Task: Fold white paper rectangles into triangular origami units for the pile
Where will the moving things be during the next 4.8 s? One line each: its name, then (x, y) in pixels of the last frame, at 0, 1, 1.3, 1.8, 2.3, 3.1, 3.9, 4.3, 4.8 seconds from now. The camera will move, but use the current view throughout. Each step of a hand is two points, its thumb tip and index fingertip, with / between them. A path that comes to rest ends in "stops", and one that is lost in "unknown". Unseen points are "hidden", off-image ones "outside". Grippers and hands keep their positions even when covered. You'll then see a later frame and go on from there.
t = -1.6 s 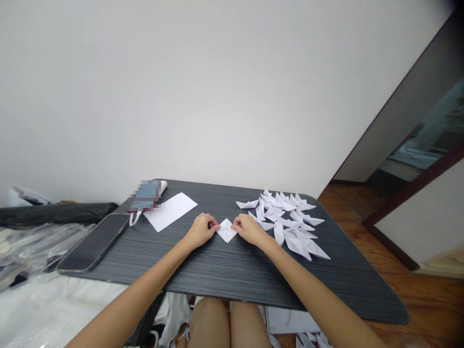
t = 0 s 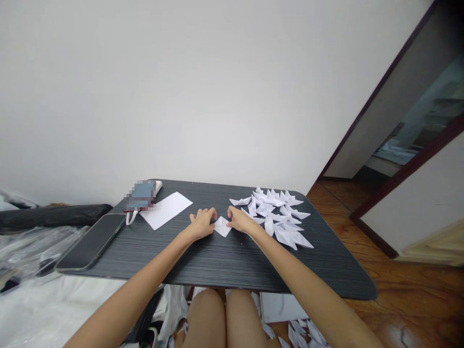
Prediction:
white folded paper boat: (223, 226) (224, 226) (224, 227) (226, 223) (226, 208) (229, 212) (229, 216) stops
left hand: (212, 224)/(216, 222) (215, 233)/(225, 227) (212, 233)/(225, 225) (218, 225)/(223, 221) (223, 209)/(223, 216) (224, 207)/(227, 219) (224, 208)/(232, 214) (227, 212)/(231, 212) (226, 214)/(229, 220)
right hand: (229, 226)/(227, 221) (233, 235)/(227, 225) (234, 235)/(227, 224) (230, 230)/(225, 219) (228, 210)/(226, 215) (233, 211)/(227, 208) (235, 213)/(228, 212) (236, 214)/(229, 215) (233, 214)/(232, 214)

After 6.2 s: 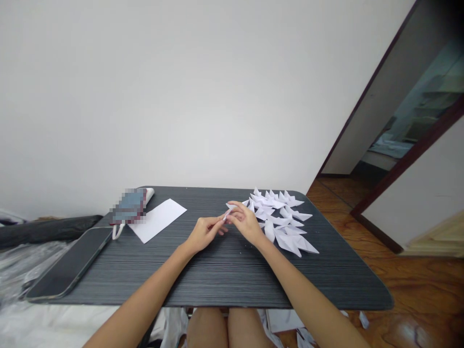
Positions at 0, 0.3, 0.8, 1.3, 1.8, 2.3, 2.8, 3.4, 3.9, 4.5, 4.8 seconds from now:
white folded paper boat: (227, 215) (226, 214) (223, 219) (221, 218) (225, 226) (226, 225) (232, 210) (233, 208) (234, 216) (233, 210) (232, 209)
left hand: (225, 223)/(232, 220) (225, 224)/(228, 211) (221, 219)/(222, 213) (225, 224)/(219, 213) (227, 222)/(228, 232) (230, 221)/(232, 226) (231, 202)/(233, 217) (231, 211)/(234, 202) (232, 209)/(237, 204) (227, 205)/(230, 206) (230, 215)/(228, 209)
right hand: (227, 218)/(226, 206) (225, 218)/(221, 210) (228, 218)/(220, 209) (224, 219)/(223, 210) (226, 216)/(223, 220) (229, 215)/(224, 220) (232, 199)/(230, 207) (231, 207)/(228, 206) (234, 208)/(231, 208) (238, 204)/(235, 202) (240, 207)/(237, 207)

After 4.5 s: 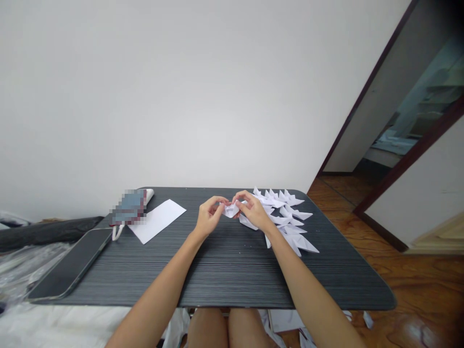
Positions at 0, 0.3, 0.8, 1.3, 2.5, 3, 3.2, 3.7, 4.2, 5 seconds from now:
left hand: (225, 205)/(228, 206) (228, 215)/(227, 208) (226, 221)/(234, 211) (228, 220)/(234, 215) (227, 212)/(229, 208) (224, 212)/(228, 209) (225, 211)/(228, 209) (228, 210)/(229, 208) (228, 208)/(224, 199) (227, 208)/(226, 211)
right hand: (236, 203)/(233, 202) (238, 207)/(235, 207) (241, 218)/(239, 219) (238, 218)/(238, 220) (237, 210)/(242, 209) (237, 209)/(238, 209) (237, 209)/(237, 209) (236, 210)/(240, 212) (236, 209)/(244, 207) (237, 204)/(244, 203)

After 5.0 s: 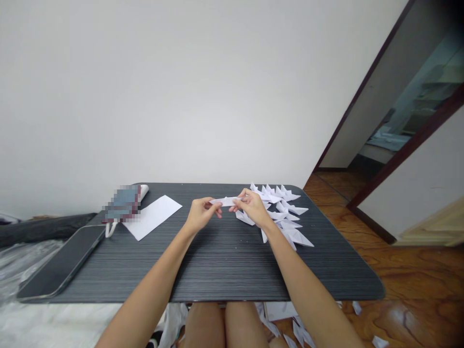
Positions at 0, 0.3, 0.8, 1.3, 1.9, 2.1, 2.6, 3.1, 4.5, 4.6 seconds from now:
white folded paper boat: (227, 202) (227, 202) (226, 209) (226, 214) (226, 212) (228, 205) (230, 212) (277, 209) hidden hidden
white rectangular paper sheet: (152, 217) (152, 217) (152, 217) (152, 217) (152, 217) (152, 217) (152, 217) (148, 216) (143, 222) (144, 222)
left hand: (223, 204)/(222, 207) (221, 201)/(219, 206) (225, 211)/(221, 213) (226, 214)/(223, 224) (220, 209)/(216, 220) (217, 204)/(221, 209) (211, 209)/(216, 206) (176, 213)/(171, 210) (177, 217)/(172, 215) (177, 217)/(172, 215)
right hand: (233, 200)/(240, 198) (233, 196)/(234, 196) (227, 212)/(226, 213) (230, 212)/(226, 220) (234, 210)/(234, 220) (237, 205)/(234, 213) (243, 208)/(235, 209) (275, 209)/(269, 205) (183, 195)/(181, 195) (189, 203)/(186, 203)

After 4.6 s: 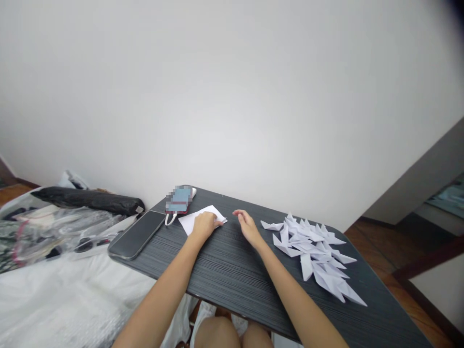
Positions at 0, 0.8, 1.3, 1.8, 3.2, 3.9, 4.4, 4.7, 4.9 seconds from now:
white rectangular paper sheet: (202, 219) (257, 209) (278, 215) (269, 220) (265, 220) (278, 230) (278, 233) stops
left hand: (223, 223)/(217, 219) (245, 193)/(245, 197) (257, 211)/(255, 212) (251, 205)/(250, 206) (252, 210)/(254, 213) (267, 222)/(267, 219) stops
right hand: (239, 214)/(235, 213) (264, 206)/(257, 205) (283, 212)/(279, 204) (277, 230)/(264, 215) (271, 232)/(260, 215) (278, 220)/(275, 218) stops

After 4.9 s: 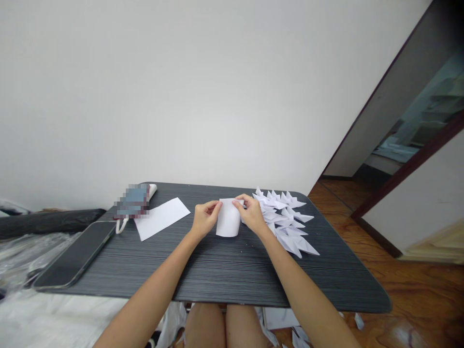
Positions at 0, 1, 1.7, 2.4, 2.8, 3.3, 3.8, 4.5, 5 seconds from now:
white rectangular paper sheet: (229, 217) (222, 211) (216, 200) (221, 212) (228, 217) (232, 205) stops
left hand: (221, 205)/(225, 206) (213, 198)/(215, 201) (201, 192)/(204, 195) (213, 200)/(212, 204) (224, 209)/(228, 209) (221, 201)/(222, 202) (224, 201)/(230, 209) (226, 206)/(231, 209) (226, 207)/(227, 215)
right hand: (234, 201)/(233, 203) (231, 207)/(230, 213) (234, 206)/(232, 207) (242, 203)/(238, 207) (240, 201)/(237, 202) (235, 203)/(229, 200) (242, 207)/(233, 205) (246, 208)/(237, 211) (246, 206)/(239, 210)

